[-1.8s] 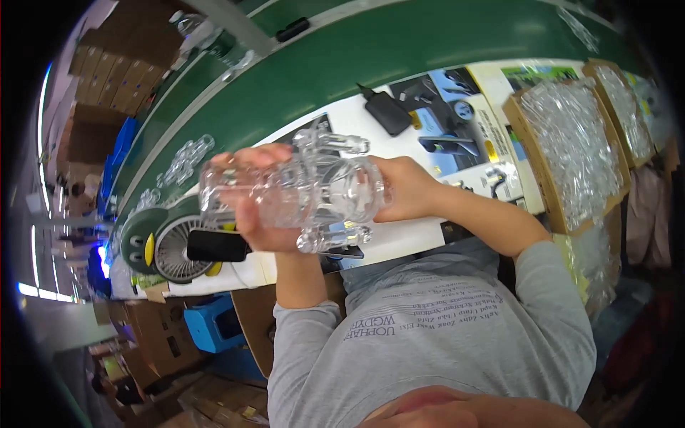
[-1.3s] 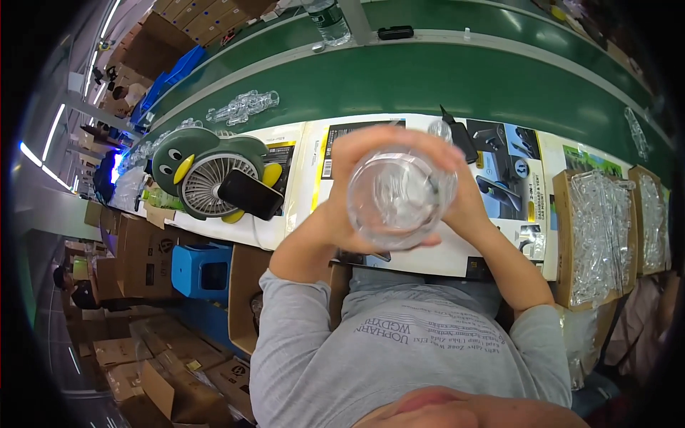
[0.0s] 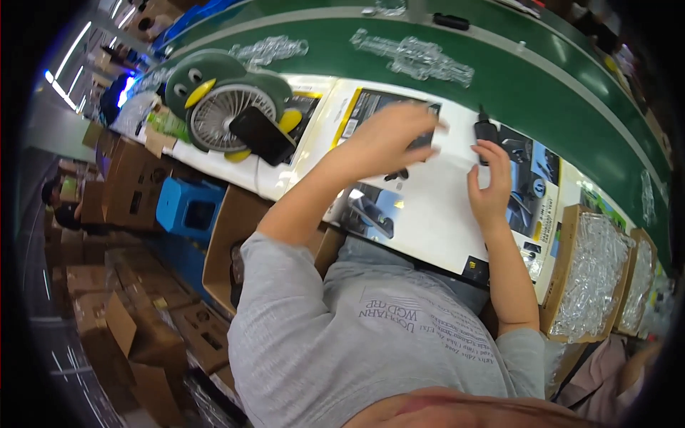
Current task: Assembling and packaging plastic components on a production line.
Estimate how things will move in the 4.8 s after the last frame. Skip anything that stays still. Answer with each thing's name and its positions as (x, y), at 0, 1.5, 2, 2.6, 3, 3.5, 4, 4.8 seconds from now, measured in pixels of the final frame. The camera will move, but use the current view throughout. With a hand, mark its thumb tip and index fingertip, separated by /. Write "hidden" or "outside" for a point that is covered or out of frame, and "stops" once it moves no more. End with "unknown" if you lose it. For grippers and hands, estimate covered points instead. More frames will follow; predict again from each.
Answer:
black glue bottle: (486, 137) (486, 137) (491, 141) (490, 141) (530, 134) (550, 151) (541, 156) (519, 166)
clear plastic flared tube piece: hidden (266, 236) (189, 231) (272, 244) (383, 171) (458, 110) (452, 120) (438, 127)
left hand: (431, 153)/(444, 131) (252, 239)/(250, 240) (162, 230)/(161, 202) (243, 249)/(301, 191) (395, 184)/(411, 151) (474, 127)/(466, 94) (462, 137)/(455, 106) (449, 138)/(446, 109)
right hand: (479, 167)/(478, 149) (485, 159)/(480, 146) (506, 157)/(486, 140) (498, 142)/(478, 135) (516, 134)/(525, 108) (561, 148)/(550, 130) (555, 149)/(545, 140) (525, 157)/(524, 142)

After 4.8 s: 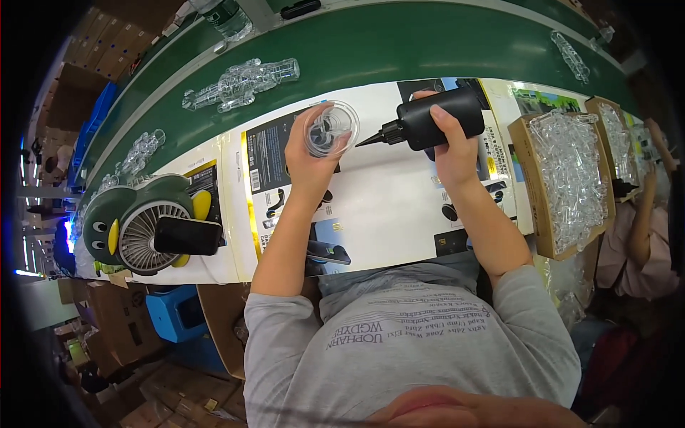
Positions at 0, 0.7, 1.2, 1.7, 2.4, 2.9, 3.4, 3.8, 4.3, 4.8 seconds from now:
black glue bottle: (437, 119) (435, 116) (440, 112) (442, 110) (443, 109) (445, 111) (444, 117) (439, 125) (436, 132) (443, 96)
clear plastic flared tube piece: (331, 129) (333, 133) (332, 131) (332, 127) (335, 130) (336, 153) (338, 185) (346, 206) (352, 212) (336, 167)
left hand: (348, 134)/(328, 107) (348, 136)/(329, 108) (345, 134)/(329, 108) (339, 136)/(319, 113) (323, 135)/(318, 110) (325, 147)/(335, 128) (336, 167)/(349, 159) (346, 190)/(357, 187) (351, 198)/(363, 194) (338, 151)/(353, 142)
right hand: (436, 110)/(427, 92) (433, 105)/(426, 91) (440, 103)/(434, 88) (442, 101)/(435, 85) (443, 98)/(435, 84) (446, 102)/(436, 85) (447, 110)/(429, 92) (439, 121)/(424, 103) (435, 133)/(411, 111) (448, 87)/(433, 73)

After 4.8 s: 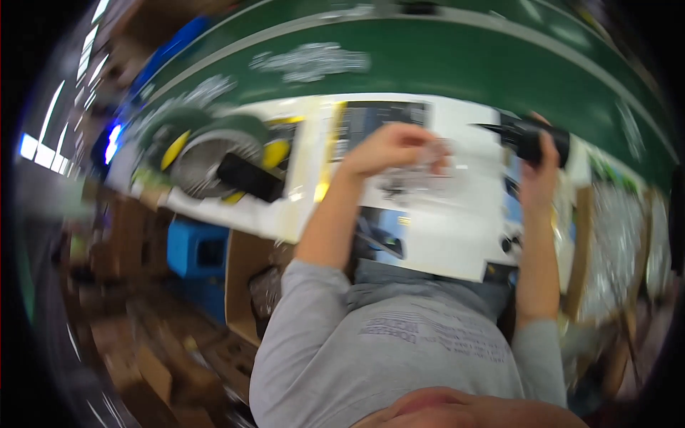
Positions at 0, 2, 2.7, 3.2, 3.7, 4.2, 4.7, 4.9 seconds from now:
black glue bottle: (534, 140) hidden (483, 147) stops
clear plastic flared tube piece: (426, 169) (466, 113) (651, 143) (631, 132) (559, 70) (455, 156) (445, 175) (445, 177)
clear plastic body with side tubes: (629, 128) (629, 128) (629, 128) (622, 115) (523, 57) (372, 95) (379, 112) (377, 111)
left hand: (434, 156)/(447, 152) (381, 101)/(394, 94) (392, 102)/(406, 98) (384, 108)/(400, 101) (405, 107)/(421, 99) (326, 83)/(360, 75) (338, 79)/(375, 79) (336, 81)/(373, 81)
right hand: (542, 135)/(532, 117) (457, 157)/(468, 123) (643, 123)/(639, 131) (627, 111)/(623, 114) (556, 72)/(545, 70) (449, 175)/(447, 148) (440, 185)/(437, 173) (440, 188)/(436, 176)

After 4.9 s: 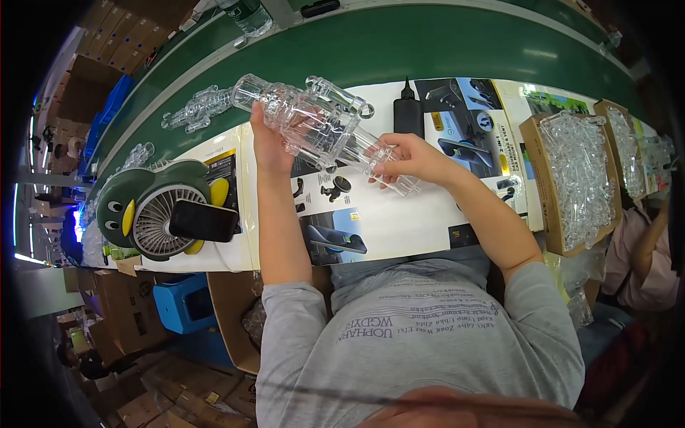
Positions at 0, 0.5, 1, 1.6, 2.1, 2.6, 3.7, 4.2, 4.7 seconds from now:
clear plastic flared tube piece: (380, 158) (380, 159) (365, 179) (360, 216) (334, 213) (356, 187) (290, 58) (258, 69) (258, 69)
clear plastic body with side tubes: (301, 118) (303, 118) (293, 160) (281, 205) (262, 195) (290, 180) (350, 47) (319, 56) (319, 56)
left hand: (253, 103)/(287, 91) (257, 103)/(288, 91) (222, 175)/(226, 94) (210, 229)/(226, 150) (196, 216)/(214, 137) (281, 250)/(230, 107) (383, 61)/(379, 32) (282, 281)/(288, 279) (323, 272)/(320, 271)
right hand: (377, 170)/(372, 160) (378, 172)/(373, 157) (369, 205)/(361, 163) (374, 255)/(349, 216) (363, 249)/(339, 213) (363, 206)/(356, 165) (389, 151)/(380, 144) (388, 149)/(381, 141) (407, 147)/(400, 139)

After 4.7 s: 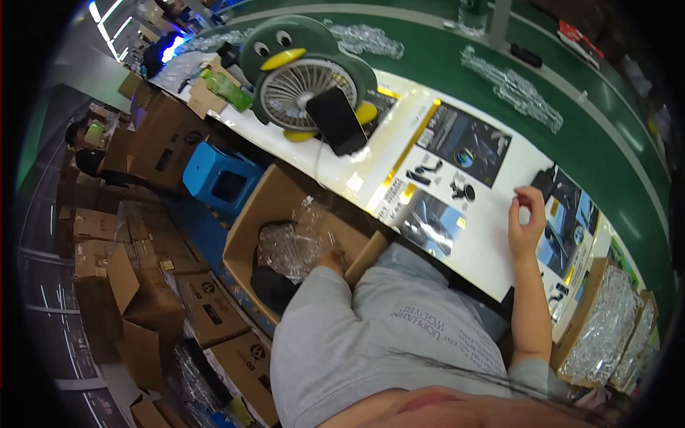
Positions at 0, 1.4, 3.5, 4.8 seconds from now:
black glue bottle: (542, 185) (544, 195) hidden (587, 222)
clear plastic flared tube piece: hidden (376, 200) (519, 173) (525, 172)
left hand: (363, 245)/(360, 242) (361, 218)/(400, 187) (524, 186)/(533, 159) (523, 182)/(535, 158)
right hand: (531, 210)/(533, 201) (557, 202)/(547, 177) unknown

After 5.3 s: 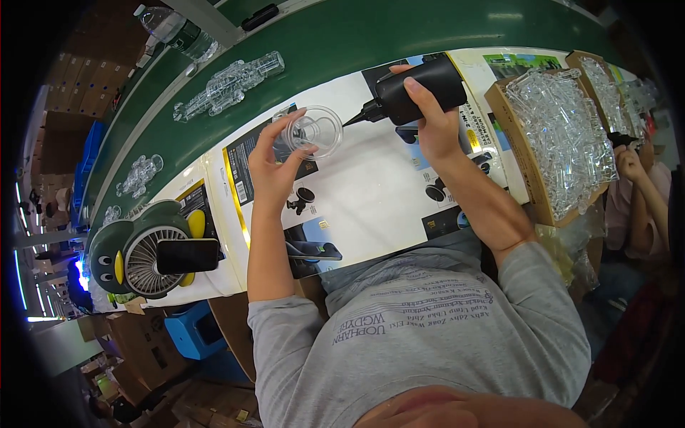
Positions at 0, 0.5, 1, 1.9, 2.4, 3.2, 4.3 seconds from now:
black glue bottle: (417, 92) (419, 91) (416, 91) (404, 98) (399, 103) (400, 96) (373, 106)
clear plastic flared tube piece: (312, 133) (313, 135) (314, 148) (328, 194) (335, 205) (336, 199) (302, 139)
left hand: (315, 148)/(296, 118) (305, 143)/(299, 117) (301, 145)/(301, 130) (321, 181)/(331, 175) (334, 187)/(343, 190) (327, 194)/(330, 173) (286, 140)/(283, 115)
right hand: (409, 85)/(407, 66) (410, 83)/(404, 67) (408, 83)/(400, 69) (399, 87)/(379, 83) (393, 94)/(376, 88) (394, 84)/(375, 79) (382, 97)/(373, 76)

